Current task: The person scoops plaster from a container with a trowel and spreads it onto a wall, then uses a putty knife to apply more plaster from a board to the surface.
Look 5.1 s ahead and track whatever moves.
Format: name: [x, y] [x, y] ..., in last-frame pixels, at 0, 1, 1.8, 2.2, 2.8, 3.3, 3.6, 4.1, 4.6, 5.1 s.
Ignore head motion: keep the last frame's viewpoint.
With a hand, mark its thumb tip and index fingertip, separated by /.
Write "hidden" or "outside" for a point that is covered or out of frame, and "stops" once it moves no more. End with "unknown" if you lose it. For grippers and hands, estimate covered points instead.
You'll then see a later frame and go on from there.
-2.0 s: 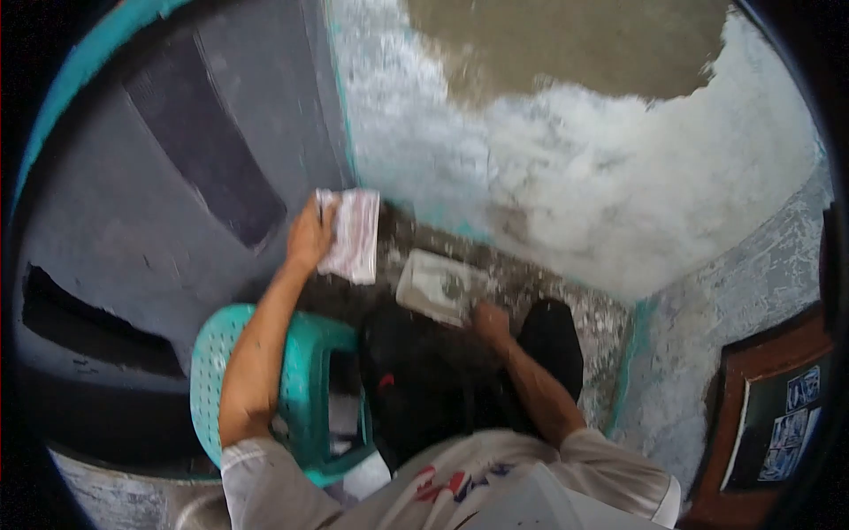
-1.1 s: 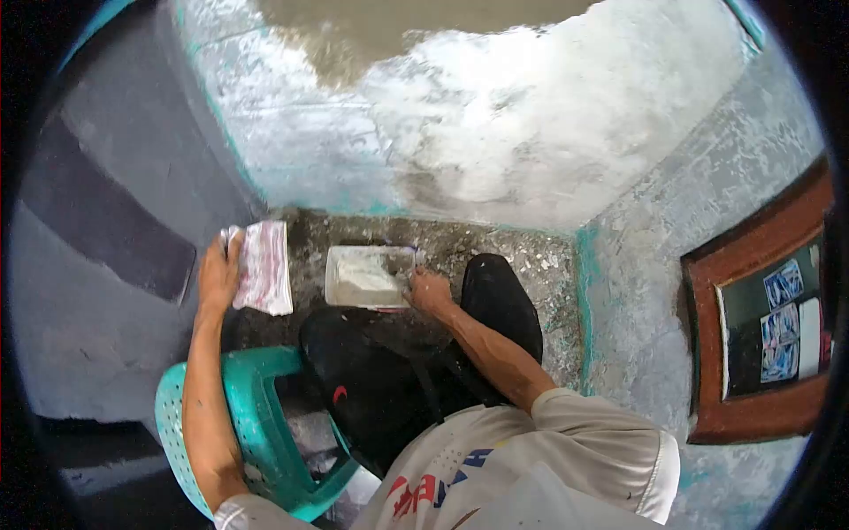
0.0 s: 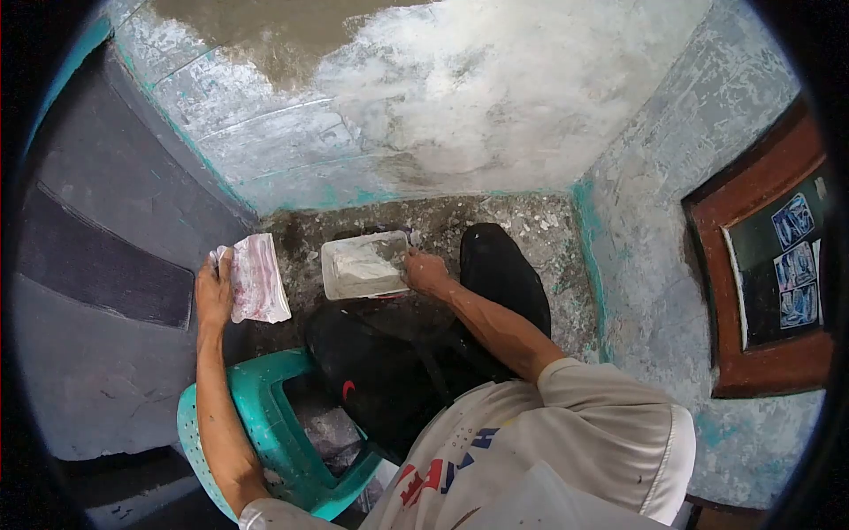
white and pink patterned plaster board: [255, 278] [243, 285] [244, 293] [240, 294] [244, 292] [246, 291] [248, 291] stops
small putty knife: hidden hidden hidden [489, 178] [573, 150] [582, 141] [577, 137] [573, 134] [573, 136] [558, 127]
left hand: [227, 251]/[213, 256] [220, 257]/[212, 263] [222, 264]/[217, 269] [216, 266]/[213, 272] [226, 261]/[220, 268] stops
right hand: [403, 275]/[407, 259] [404, 267]/[405, 263] [390, 272]/[391, 260] [477, 180]/[497, 173] [551, 151]/[579, 147] [562, 145]/[577, 146] [557, 144]/[570, 146] [559, 131]/[578, 127] [553, 136]/[579, 136] [545, 138]/[563, 121]

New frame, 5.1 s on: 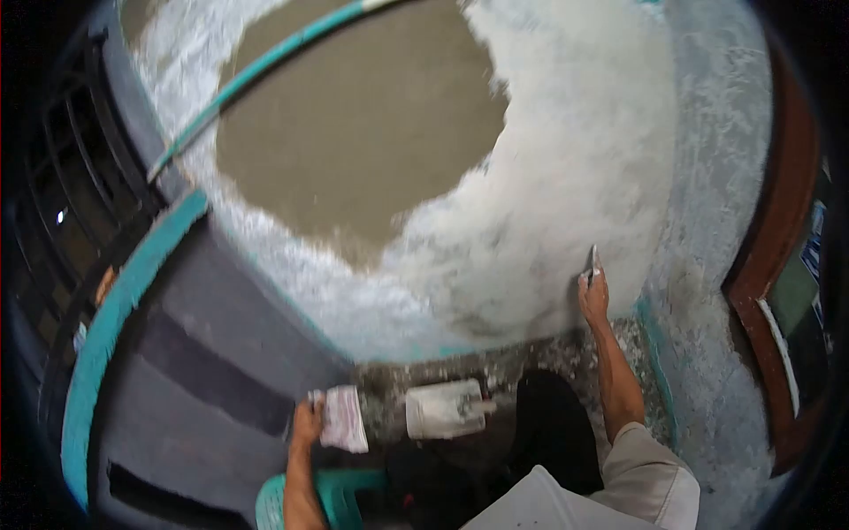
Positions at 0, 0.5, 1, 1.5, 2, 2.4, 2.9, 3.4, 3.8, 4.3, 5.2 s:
white and pink patterned plaster board: [341, 419] [339, 403] [334, 387] [379, 394] [360, 380] [302, 495] stops
metal trowel with rounded blade: [466, 408] [459, 405] [462, 405] [463, 401] [466, 407] [465, 408] [463, 400] [460, 399] [435, 410] [443, 404] [459, 415]
small putty knife: [593, 262] [473, 378] [481, 388] hidden hidden hidden hidden hidden hidden hidden hidden
left hand: [321, 398]/[316, 397] [320, 396]/[315, 399] [319, 390]/[318, 393] [377, 396]/[385, 397] [338, 401]/[339, 402] [279, 508]/[268, 511] [418, 414]/[419, 417] [399, 394]/[390, 402] [394, 402]/[391, 406] [393, 404]/[380, 395] [396, 402]/[383, 394]
right hand: [583, 277]/[596, 255] [470, 407]/[471, 392] [475, 408]/[475, 400] [487, 410]/[486, 400] [493, 425]/[492, 406] [482, 423]/[485, 410] [481, 415]/[490, 401] [490, 415]/[492, 402] [455, 426]/[446, 417] [464, 420]/[456, 410] [474, 428]/[466, 419]

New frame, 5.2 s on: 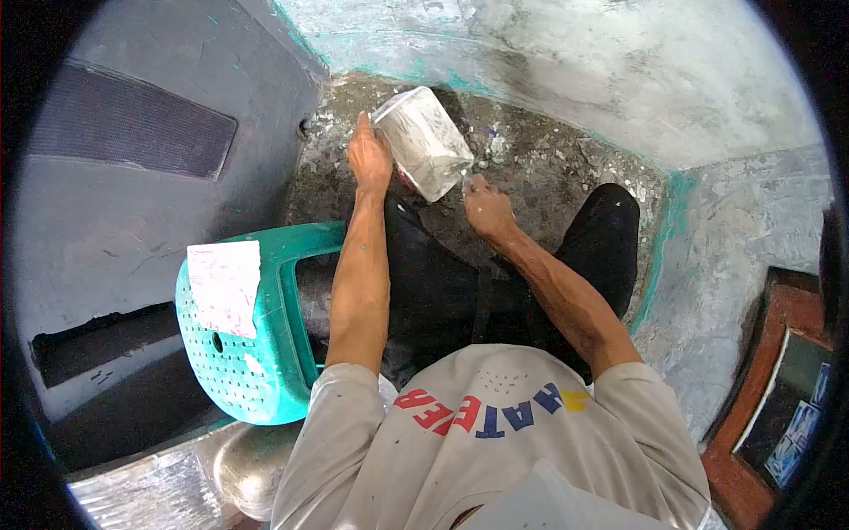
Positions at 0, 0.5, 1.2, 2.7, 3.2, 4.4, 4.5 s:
rectangular plastic plaster container: [422, 143] [425, 143] [427, 143] [431, 150] [441, 163] [442, 155] [442, 156]
metal trowel with rounded blade: [452, 170] [451, 155] [453, 167] [461, 166] [469, 180] [466, 164] [466, 165]
left hand: [378, 130]/[363, 114] [380, 132]/[366, 115] [383, 130]/[374, 112] [411, 170]/[391, 145] [416, 182]/[400, 150] [431, 179]/[409, 145] [431, 178]/[409, 145]
right hand: [470, 195]/[464, 179] [465, 190]/[460, 172] [475, 195]/[472, 183] [474, 206]/[477, 197] [485, 205]/[489, 201] [483, 191]/[485, 189] [482, 193]/[483, 192]

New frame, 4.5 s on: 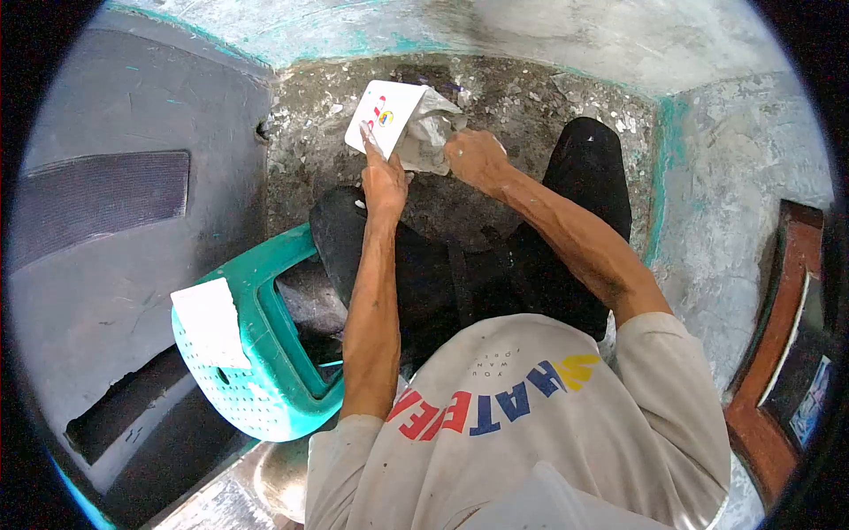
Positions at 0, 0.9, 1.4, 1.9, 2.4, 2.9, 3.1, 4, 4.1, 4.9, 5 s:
white and pink patterned plaster board: [208, 322] [208, 322] [208, 322] [208, 322] [208, 322] [208, 322] [214, 321] [276, 262] [280, 266] [323, 293] [323, 287]
rectangular plastic plaster container: [402, 127] [417, 125] [414, 124] [390, 117] [373, 126] stops
metal trowel with rounded blade: [430, 130] [430, 144] [442, 134] [434, 132] [419, 103] [327, 132] [320, 149] [348, 169] [368, 165] [379, 285] [407, 262]
small putty knife: hidden hidden hidden hidden hidden [443, 164] [431, 177] hidden hidden hidden hidden
left hand: [393, 154]/[362, 126] [396, 155]/[366, 123] [383, 150]/[363, 127] [363, 150]/[349, 140] [409, 167]/[402, 163] [230, 346]/[194, 369] [230, 347]/[195, 370] [194, 303]/[206, 262] [197, 303]/[208, 263] [249, 278]/[271, 248] [250, 279]/[269, 252]
right hand: [453, 157]/[455, 155] [452, 167]/[469, 151] [468, 151]/[475, 138] [485, 156]/[499, 142] [506, 153]/[502, 139] [431, 187]/[414, 173] [419, 206]/[403, 186] [422, 214]/[404, 176] [430, 215]/[415, 175] [499, 246]/[474, 252] [512, 236]/[495, 246]

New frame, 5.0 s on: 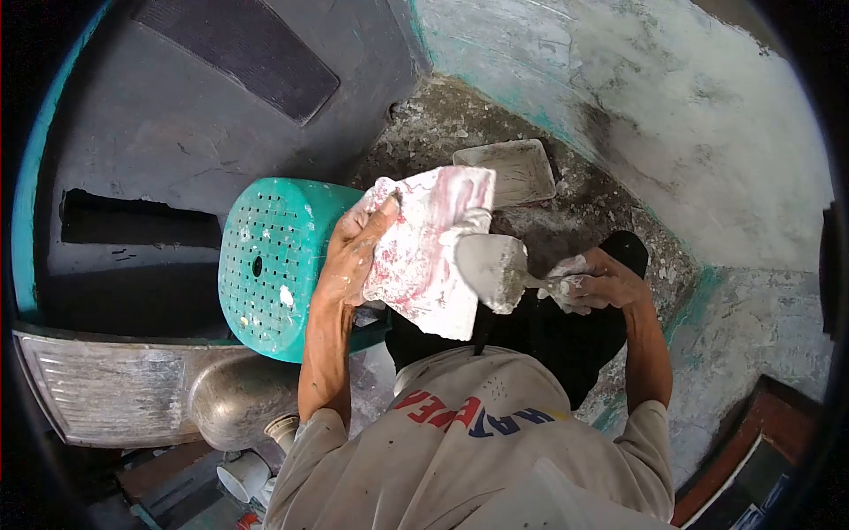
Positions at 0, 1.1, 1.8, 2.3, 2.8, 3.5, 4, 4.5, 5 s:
white and pink patterned plaster board: [424, 249] [429, 199] [434, 221] [443, 213] [430, 191] [453, 232] [448, 198] [449, 184] [439, 184]
metal trowel with rounded blade: [494, 269] [541, 211] [535, 236] [550, 206] [580, 212] [557, 214] [578, 189] [542, 216] [573, 219]
left hand: [390, 204]/[408, 198] [381, 187]/[387, 190] [382, 198]/[387, 183] [391, 191]/[409, 179] [372, 177]/[387, 167] [406, 209]/[406, 193] [397, 184]/[402, 178] [405, 188]/[404, 168] [390, 173]/[388, 170]
right hand: [572, 289]/[555, 291] [613, 274]/[611, 234] [611, 275]/[599, 254] [592, 271]/[595, 238] [616, 280]/[621, 257] [651, 264]/[647, 233] [647, 261]/[637, 249] [624, 260]/[615, 255] [636, 276]/[627, 273]

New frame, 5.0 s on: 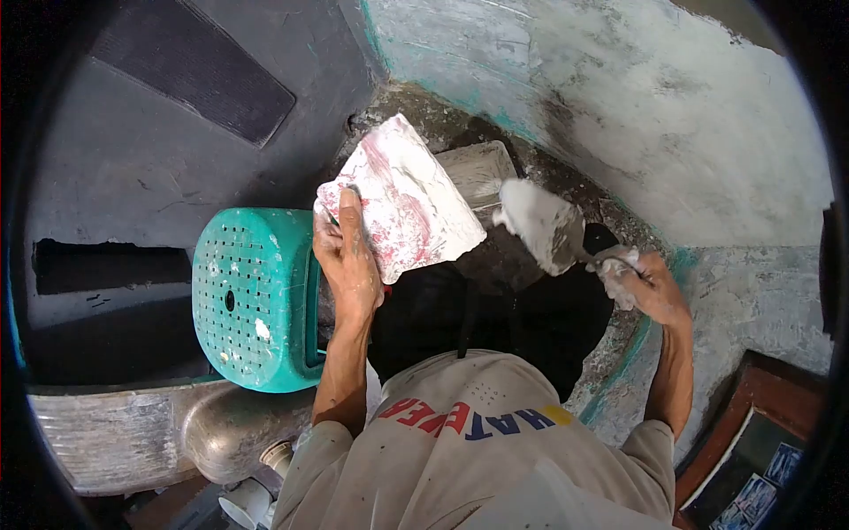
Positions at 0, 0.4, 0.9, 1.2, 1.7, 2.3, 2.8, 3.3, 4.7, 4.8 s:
white and pink patterned plaster board: [403, 203] [432, 210] [418, 210] [442, 225] [447, 225] [419, 211] [412, 208] [444, 231] [454, 264] [446, 260]
metal trowel with rounded blade: [543, 225] [510, 216] [546, 247] [541, 243] [544, 211] [553, 207] [508, 238] [519, 244] [519, 244] [539, 245]
left hand: [352, 199]/[350, 193] [393, 206]/[398, 207] [378, 194]/[382, 205] [399, 195]/[406, 192] [399, 205]/[404, 194] [375, 205]/[382, 202] [358, 201]/[369, 185] [398, 195]/[420, 186] [427, 205]/[445, 198] [418, 206]/[434, 200]
right hand: [610, 277]/[601, 274] [592, 254]/[588, 245] [613, 282]/[618, 247] [595, 279]/[596, 248] [615, 267]/[610, 234] [626, 269]/[615, 256] [593, 273]/[589, 256] [598, 277]/[584, 271] [601, 290]/[584, 279] [606, 282]/[593, 280]

